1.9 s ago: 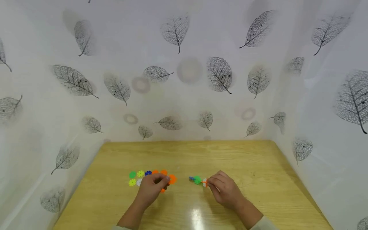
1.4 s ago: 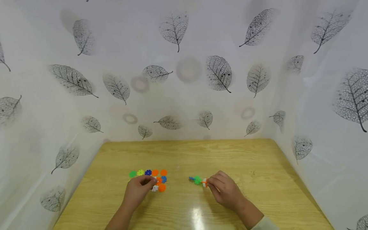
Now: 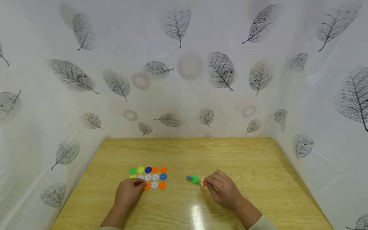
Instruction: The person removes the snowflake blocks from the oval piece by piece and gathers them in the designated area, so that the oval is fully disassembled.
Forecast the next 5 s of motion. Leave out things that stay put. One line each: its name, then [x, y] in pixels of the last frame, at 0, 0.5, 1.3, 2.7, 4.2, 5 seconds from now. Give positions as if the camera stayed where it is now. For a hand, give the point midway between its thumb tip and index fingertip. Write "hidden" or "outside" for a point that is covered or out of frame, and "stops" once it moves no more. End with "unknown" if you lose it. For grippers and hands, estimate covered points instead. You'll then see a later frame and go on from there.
left hand: [144, 184] [145, 182] [162, 178] [192, 186] [191, 185] [190, 183]
right hand: [203, 183] [203, 183] [201, 183] [197, 185] [194, 186] [194, 186]

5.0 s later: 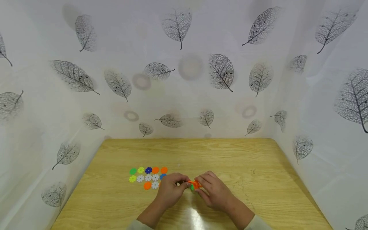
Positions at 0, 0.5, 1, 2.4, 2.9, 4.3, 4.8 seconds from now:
cluster of interlocked snowflake blocks: [194, 185] [194, 187] [202, 186] [201, 185] [200, 185] [197, 186] [195, 187]
orange snowflake block: [192, 183] [191, 184] [170, 167] [141, 182] [139, 185] hidden [140, 186]
orange snowflake block: [197, 185] [196, 186] [205, 185] [205, 183] [204, 184] [199, 186] [196, 188]
left hand: [190, 183] [190, 185] [170, 168] [137, 183] [135, 186] [165, 181] [182, 184]
right hand: [194, 186] [194, 187] [202, 183] [202, 184] [201, 184] [196, 187] [193, 190]

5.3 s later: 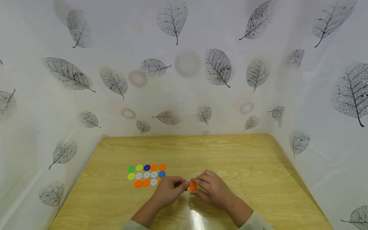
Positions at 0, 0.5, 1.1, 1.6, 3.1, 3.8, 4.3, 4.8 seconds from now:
cluster of interlocked snowflake blocks: [194, 185] [194, 187] [195, 183] [199, 181] [203, 177] [201, 179] [199, 180] [198, 179]
orange snowflake block: [193, 186] [192, 187] [189, 183] [177, 175] [131, 181] stops
left hand: [189, 186] [190, 187] [186, 185] [171, 176] [127, 180] [125, 183] [126, 182] [141, 178]
right hand: [190, 188] [190, 188] [193, 188] [198, 184] [203, 181] [201, 182] stops

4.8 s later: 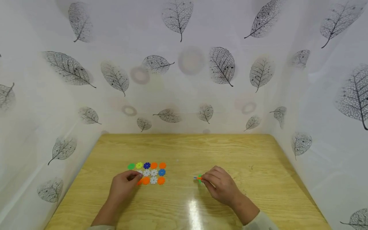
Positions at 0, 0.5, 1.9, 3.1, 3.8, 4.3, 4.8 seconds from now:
orange snowflake block: [200, 178] [198, 179] [193, 181] [169, 171] [155, 186] [153, 189] [154, 189]
left hand: [141, 176] [159, 178] [190, 181] [166, 173] [153, 184] stops
right hand: [200, 180] [199, 180] [193, 182] [198, 181] [197, 183] stops

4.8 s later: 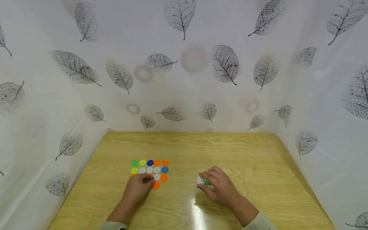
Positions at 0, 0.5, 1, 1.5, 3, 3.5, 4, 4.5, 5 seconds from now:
white snowflake block: [201, 180] [198, 181] [198, 181] [197, 183] [178, 174] [168, 175] [157, 178] [150, 182] [149, 185]
left hand: [154, 181] [164, 178] [181, 176] [193, 181] [177, 176] [166, 175] [155, 178] [147, 182] [145, 184]

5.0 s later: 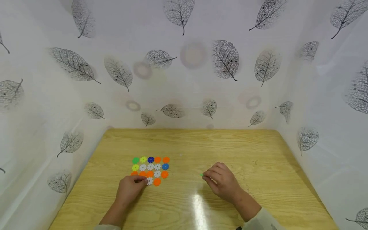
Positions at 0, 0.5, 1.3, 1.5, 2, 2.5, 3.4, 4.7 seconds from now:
cluster of interlocked snowflake blocks: [203, 175] [203, 176] [201, 177] [198, 177] [195, 180] [195, 180] [199, 181] [207, 181]
green snowflake block: hidden hidden hidden hidden [194, 179] [194, 178] [193, 179] [170, 170]
left hand: [146, 181] [146, 180] [171, 176] [181, 177] [193, 181] [193, 181] [190, 181] [168, 172]
right hand: [202, 177] [201, 178] [199, 178] [197, 179] [196, 180] [194, 181] [194, 182] [202, 181]

